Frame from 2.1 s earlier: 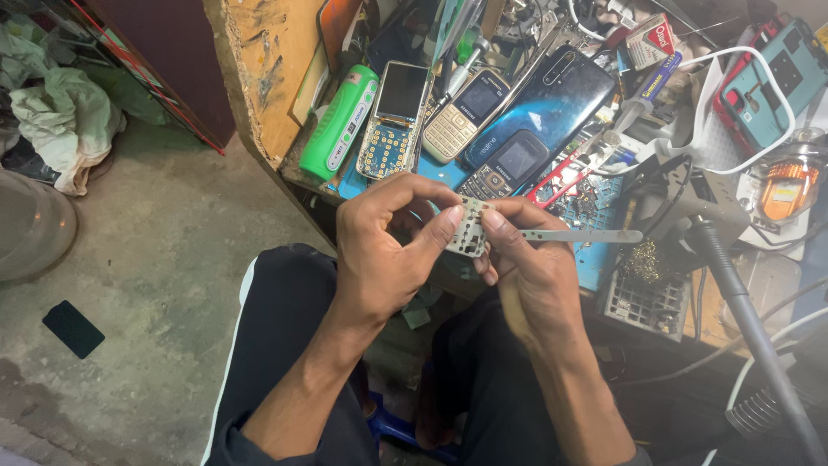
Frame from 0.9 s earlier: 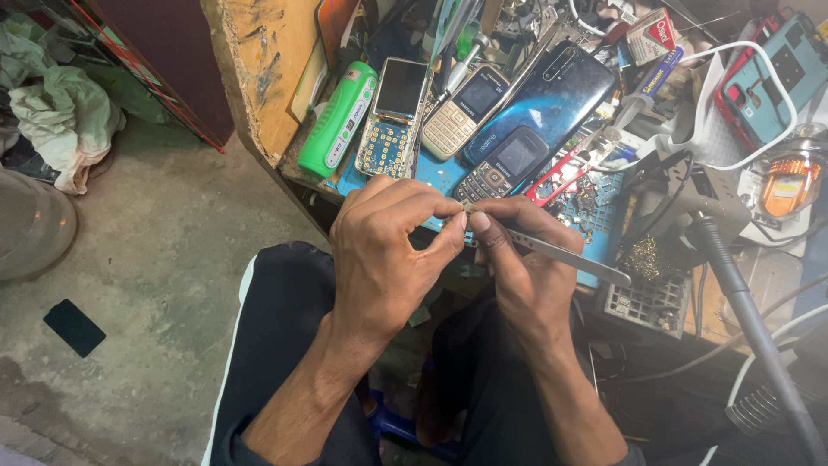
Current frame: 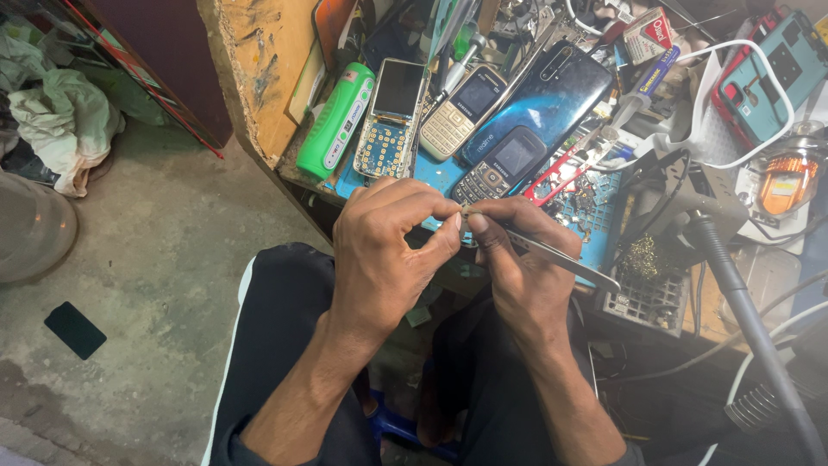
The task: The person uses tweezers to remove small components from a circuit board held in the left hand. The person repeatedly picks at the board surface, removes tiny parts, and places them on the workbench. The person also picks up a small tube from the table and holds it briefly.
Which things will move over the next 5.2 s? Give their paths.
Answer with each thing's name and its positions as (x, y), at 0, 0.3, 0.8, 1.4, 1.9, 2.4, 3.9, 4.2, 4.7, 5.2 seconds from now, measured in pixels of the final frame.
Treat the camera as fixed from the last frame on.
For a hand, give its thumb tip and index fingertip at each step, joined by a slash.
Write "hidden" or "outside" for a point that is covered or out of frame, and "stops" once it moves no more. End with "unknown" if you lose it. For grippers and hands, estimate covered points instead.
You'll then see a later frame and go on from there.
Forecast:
small perforated keypad circuit sheet: (466, 217) (466, 218) (467, 218) (468, 225) (487, 209) (493, 204) (489, 205) (472, 210) (467, 209) (464, 212)
metal tweezers: (550, 254) (550, 255) (551, 256) (555, 257) (590, 253) (596, 254) (587, 252) (574, 247) (574, 238) (565, 238)
left hand: (461, 219)/(456, 214) (463, 222)/(458, 215) (465, 223)/(459, 216) (461, 214)/(461, 204) (442, 206)/(439, 200) (421, 208)/(420, 201) (418, 201)/(417, 193) (450, 190)/(457, 186) (458, 201)/(462, 205) (459, 203)/(457, 199)
right hand: (472, 216)/(468, 211) (471, 217)/(470, 214) (474, 216)/(472, 214) (477, 214)/(475, 211) (512, 201)/(502, 199) (519, 198)/(509, 196) (511, 198)/(502, 197) (498, 201)/(486, 201) (512, 198)/(485, 196) (487, 208)/(476, 206)

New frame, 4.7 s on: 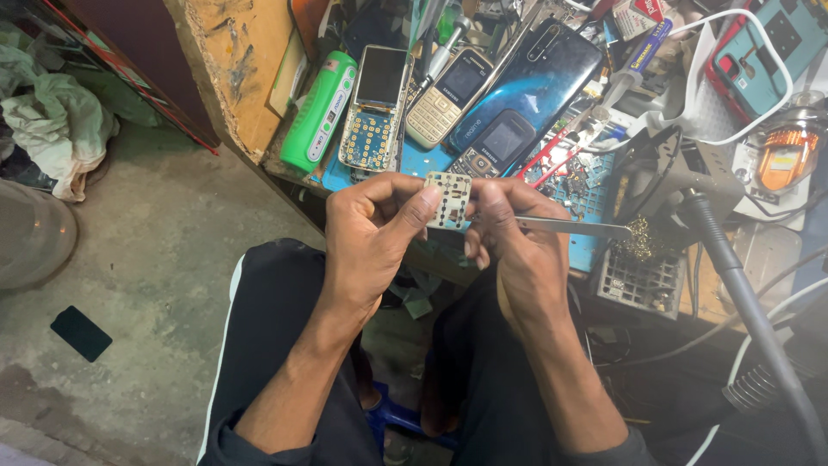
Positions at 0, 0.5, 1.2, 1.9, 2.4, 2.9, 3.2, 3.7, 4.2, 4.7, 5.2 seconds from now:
metal tweezers: (556, 225) (548, 226) (545, 234) (535, 237) (531, 239) (531, 237) (530, 239) (552, 242) (551, 243) (550, 242) (552, 234)
left hand: (438, 193)/(443, 197) (439, 194)/(438, 191) (453, 205)/(444, 191) (456, 208)/(446, 201) (456, 211)/(449, 204) (453, 209)/(446, 201) (452, 207)/(444, 204) (401, 200)/(392, 197) (399, 203)/(396, 195) (404, 194)/(396, 186) (441, 192)/(443, 196)
right hand: (491, 188)/(466, 187) (468, 199)/(458, 198) (461, 204)/(457, 200) (458, 204)/(458, 200) (457, 205)/(457, 202) (460, 203)/(459, 201) (456, 205)/(458, 203) (477, 197)/(478, 200) (477, 195)/(475, 198) (477, 196)/(473, 197) (483, 192)/(467, 196)

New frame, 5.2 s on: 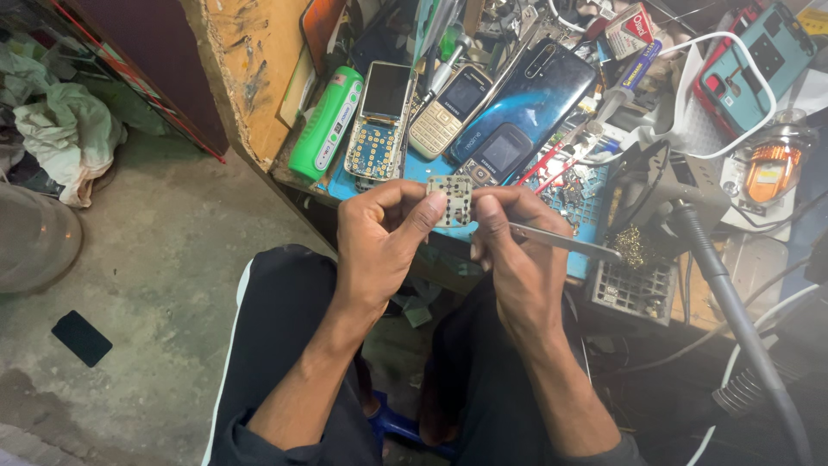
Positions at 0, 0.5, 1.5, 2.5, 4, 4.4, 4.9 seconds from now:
small perforated keypad circuit sheet: (449, 201) (465, 211) (460, 206) (456, 210) (456, 212) (458, 213) (462, 203)
metal tweezers: (551, 239) (553, 235) (540, 241) (529, 244) (525, 248) (527, 248) (544, 245)
left hand: (443, 198)/(445, 202) (455, 203)/(449, 195) (455, 218)/(445, 208) (453, 219)/(443, 213) (454, 219)/(447, 215) (453, 220)/(444, 215) (432, 207)/(423, 204)
right hand: (485, 198)/(469, 202) (480, 204)/(469, 211) (467, 214)/(462, 207) (458, 215)/(457, 210) (457, 219)/(456, 212) (463, 217)/(458, 210) (476, 207)/(473, 203)

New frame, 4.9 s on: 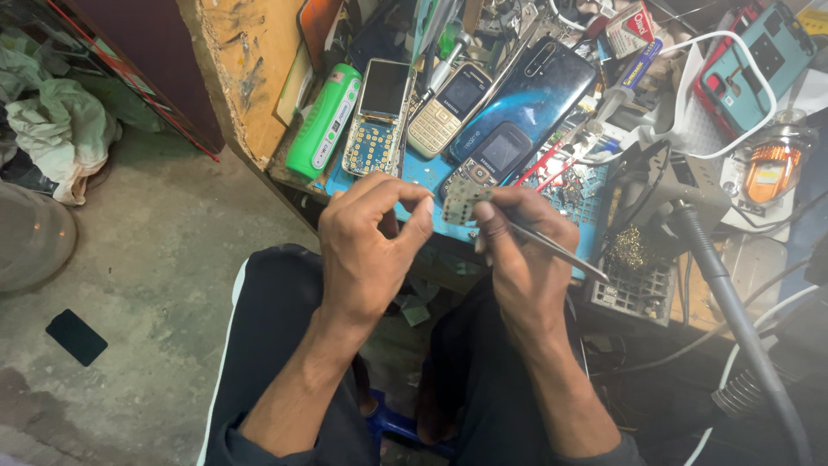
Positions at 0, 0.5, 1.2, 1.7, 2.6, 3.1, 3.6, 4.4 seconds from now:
left hand: (434, 206)/(424, 202) (412, 209)/(408, 197) (402, 195)/(399, 176) (441, 205)/(445, 201) (439, 207)/(441, 212) (444, 205)/(424, 183) (440, 203)/(417, 171) (434, 200)/(418, 173)
right hand: (478, 205)/(475, 202) (487, 201)/(485, 196) (487, 200)/(483, 195) (476, 206)/(466, 198) (478, 207)/(463, 216) (473, 209)/(463, 209) (478, 204)/(463, 205) (487, 202)/(475, 203)

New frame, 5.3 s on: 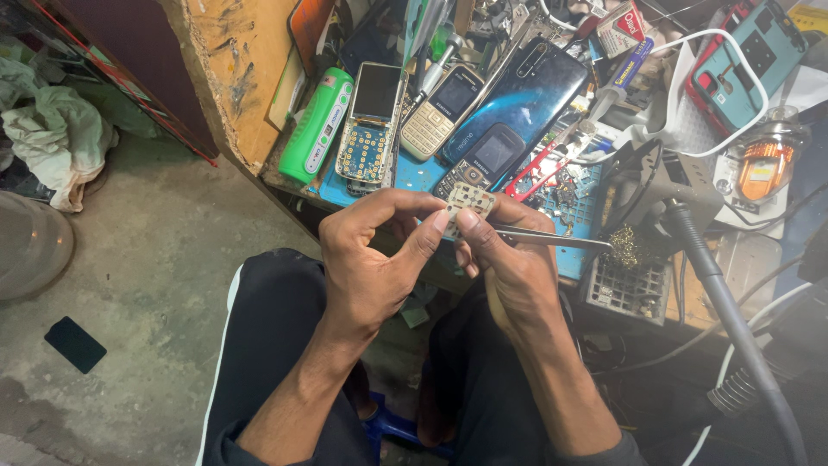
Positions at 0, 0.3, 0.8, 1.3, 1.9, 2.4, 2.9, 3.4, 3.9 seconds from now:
metal tweezers: (541, 238) (540, 241) (539, 244) (530, 252) (525, 256) (525, 258) (527, 255) (543, 256) (542, 252)
left hand: (446, 216)/(441, 203) (442, 217)/(439, 201) (444, 219)/(442, 207) (443, 223)/(439, 214) (442, 224)/(438, 211) (444, 224)/(440, 214) (442, 219)/(435, 216) (400, 209)/(394, 207) (398, 206)/(396, 200)

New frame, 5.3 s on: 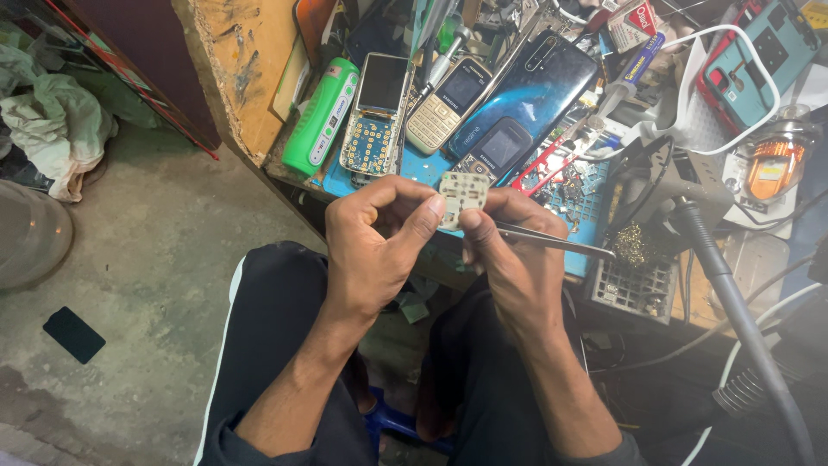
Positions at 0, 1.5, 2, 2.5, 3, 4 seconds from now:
left hand: (441, 201)/(439, 202) (452, 212)/(445, 205) (451, 212)/(444, 203) (458, 217)/(452, 204) (453, 218)/(446, 204) (401, 196)/(395, 186)
right hand: (464, 209)/(458, 211) (468, 210)/(460, 208) (471, 207)/(467, 203) (472, 210)/(466, 202) (463, 208)/(462, 202) (478, 198)/(476, 199)

